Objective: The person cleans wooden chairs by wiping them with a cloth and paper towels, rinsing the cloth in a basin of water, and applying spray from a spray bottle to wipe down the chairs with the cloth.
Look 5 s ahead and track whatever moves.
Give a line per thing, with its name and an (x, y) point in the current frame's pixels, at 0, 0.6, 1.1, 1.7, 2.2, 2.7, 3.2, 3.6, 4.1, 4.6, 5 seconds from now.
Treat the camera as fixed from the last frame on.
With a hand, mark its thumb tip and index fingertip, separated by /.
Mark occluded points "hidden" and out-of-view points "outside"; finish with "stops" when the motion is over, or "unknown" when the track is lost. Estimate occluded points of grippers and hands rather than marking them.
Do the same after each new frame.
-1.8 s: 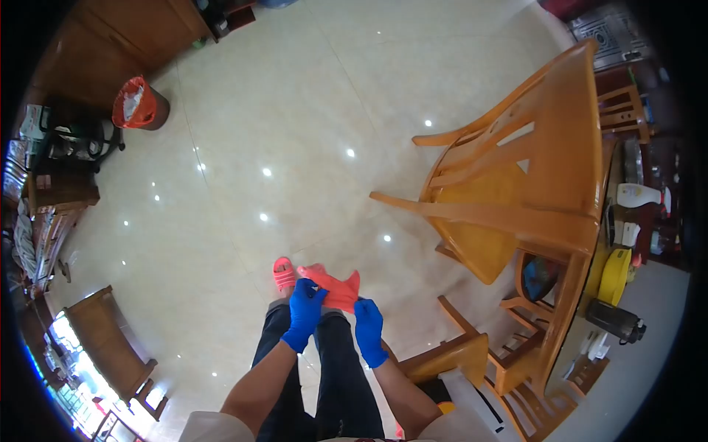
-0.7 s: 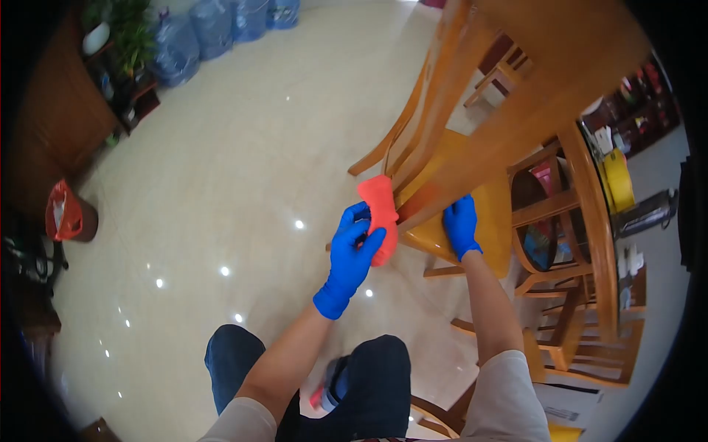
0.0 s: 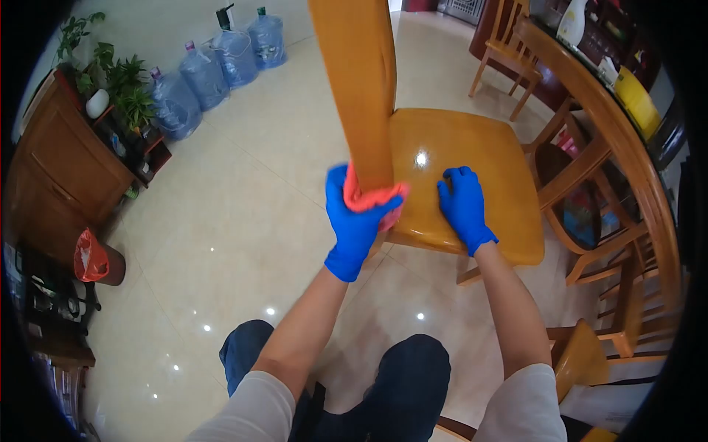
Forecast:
red cloth: (374, 199) (370, 224) (346, 117) (360, 126) hidden (387, 217) (351, 253) (362, 242) (337, 279) (402, 305) (426, 253)
left hand: (402, 201)/(367, 182) (391, 221)/(370, 206) (363, 106)/(335, 89) (358, 113)/(346, 105) unknown
right hand: (442, 187)/(447, 180) (439, 181)/(448, 172) (436, 181)/(447, 171) (443, 182)/(455, 174) (447, 186)/(459, 179) (446, 183)/(455, 177) (429, 181)/(437, 170) (434, 186)/(437, 174) (431, 182)/(436, 171) (416, 303)/(421, 296) (436, 243)/(435, 243)

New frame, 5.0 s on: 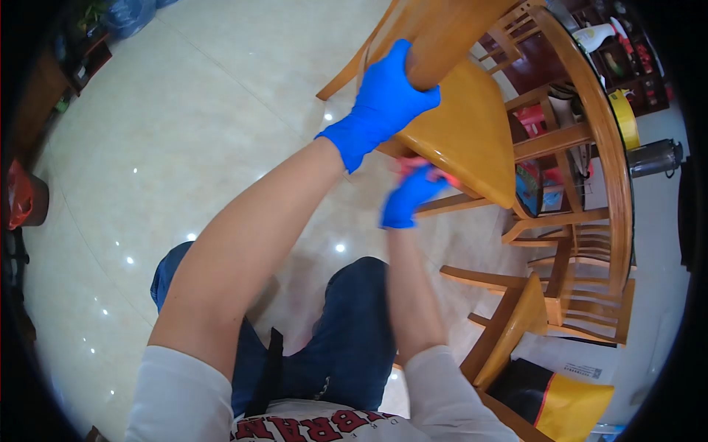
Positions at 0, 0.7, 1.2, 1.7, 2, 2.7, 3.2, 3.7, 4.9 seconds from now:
red cloth: (424, 171) (390, 156) (377, 160) (390, 151) (472, 198) (440, 180) (323, 180) (316, 206) hidden
left hand: (438, 89)/(416, 60) (440, 90)/(417, 58) (441, 93)/(426, 62) (445, 91)/(426, 57) (444, 98)/(418, 57) (430, 86)/(405, 64) (423, 86)/(401, 67) (433, 87)/(411, 62) unknown
right hand: (438, 162)/(436, 162) (403, 157)/(397, 156) (387, 157)/(391, 154) (389, 150)/(391, 150) (474, 185)/(472, 183) (458, 176)/(450, 167) (323, 171)/(321, 171) (333, 186)/(318, 181) unknown

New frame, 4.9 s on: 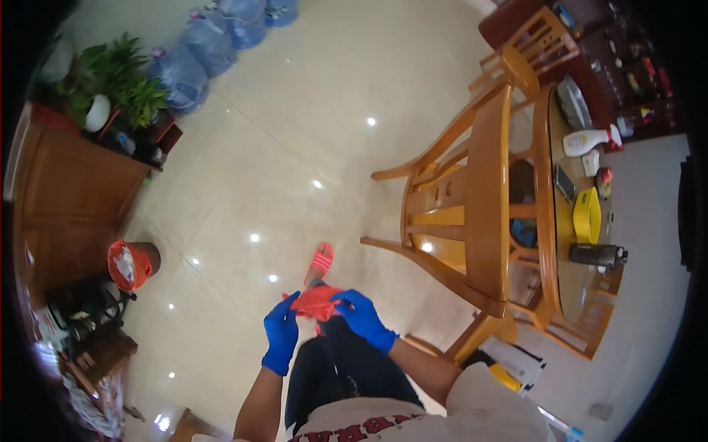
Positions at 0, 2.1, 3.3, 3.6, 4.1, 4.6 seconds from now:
red cloth: (316, 302) (417, 171) (437, 163) (480, 171) (420, 157) (391, 91)
left hand: (295, 310)/(296, 299) (416, 176)/(420, 165) (436, 163)/(436, 166) (482, 170)/(482, 176) (419, 157)/(417, 159) (395, 91)/(392, 95)
right hand: (338, 310)/(334, 303) (488, 133)/(494, 133) (486, 165)/(488, 182) (505, 169)/(508, 185) (493, 140)/(494, 153) (489, 107)/(504, 113)

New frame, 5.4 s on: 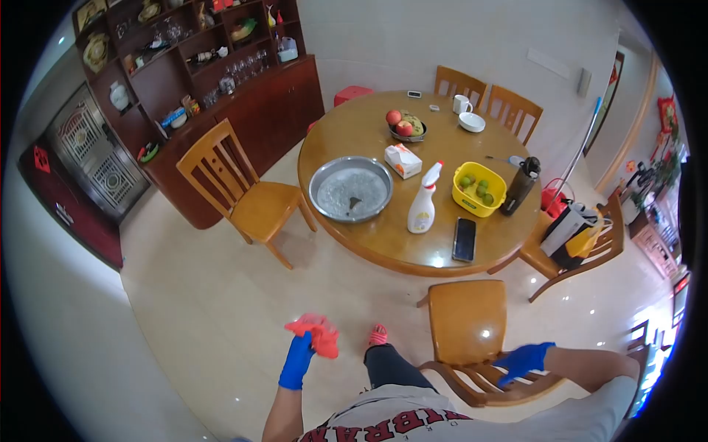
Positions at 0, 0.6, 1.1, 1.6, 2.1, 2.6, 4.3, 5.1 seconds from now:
red cloth: (315, 333) (347, 176) (346, 186) (350, 188) (341, 168) (351, 184) (346, 175) (336, 177)
left hand: (309, 330)/(316, 318) (347, 161)/(347, 162) (345, 197)/(351, 177) (345, 175)/(350, 173) (343, 170)/(349, 176) (355, 175)/(361, 183) (341, 171)/(349, 174) (343, 168)/(350, 182)
right hand: (495, 387)/(487, 368) (365, 180)/(365, 181) (355, 193)/(358, 178) (356, 179)/(362, 178) (336, 166)/(349, 169) (351, 174)/(354, 178) (357, 168)/(358, 169) (334, 166)/(338, 167)

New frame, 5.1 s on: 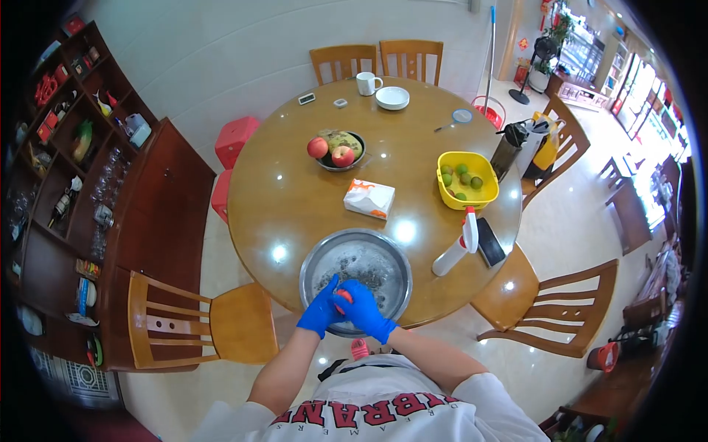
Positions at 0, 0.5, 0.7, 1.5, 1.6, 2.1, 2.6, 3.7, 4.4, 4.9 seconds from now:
red cloth: (343, 297) (354, 287) (357, 283) (356, 289) (352, 288) (340, 296) (304, 299) (439, 355) (469, 363) (467, 338)
round metal basin: (355, 282) (355, 282) (355, 282) (355, 282) (355, 282) (355, 282) (354, 283) (485, 345) (514, 316) (518, 283)
left hand: (338, 277)/(355, 284) (348, 278)/(356, 279) (354, 287)/(351, 289) (357, 286)/(348, 277) (347, 285)/(345, 278) (336, 281)/(349, 279) (300, 283)/(304, 284) (446, 342)/(444, 342) (477, 354)/(465, 344) (473, 330)/(463, 327)
right hand: (338, 293)/(340, 287) (354, 275)/(352, 277) (358, 273)/(354, 278) (366, 274)/(357, 275) (359, 276)/(352, 275) (344, 287)/(345, 282) (396, 302)/(405, 295) (498, 378)/(496, 367) (512, 349)/(512, 342) (509, 310)/(508, 306)

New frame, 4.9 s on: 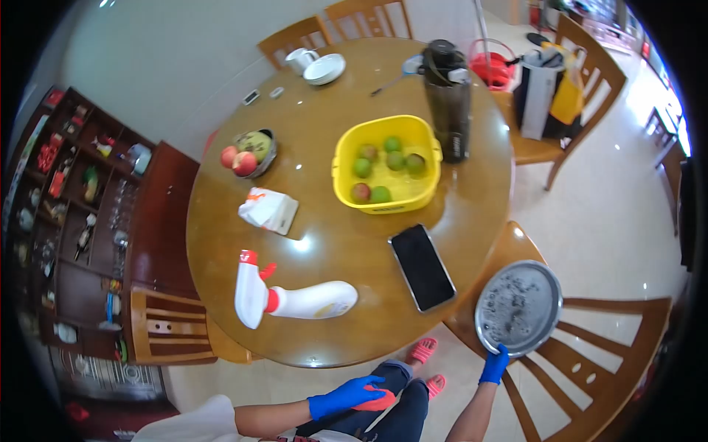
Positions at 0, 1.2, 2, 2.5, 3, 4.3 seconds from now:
red cloth: (376, 400) (311, 426) (202, 387) (196, 373) (192, 362) (201, 390)
white paper towel: hidden hidden hidden (207, 206) (231, 219) (210, 320)
left hand: (383, 394)/(383, 380) (305, 433)/(304, 417) (199, 385)/(203, 385) (191, 369)/(194, 373) (185, 361)/(189, 365) (197, 390)/(198, 393)
right hand: (500, 345)/(504, 336) (326, 427)/(325, 425) (233, 339)/(232, 329) (208, 201)/(207, 191) (226, 192)/(232, 190) (214, 335)/(210, 324)

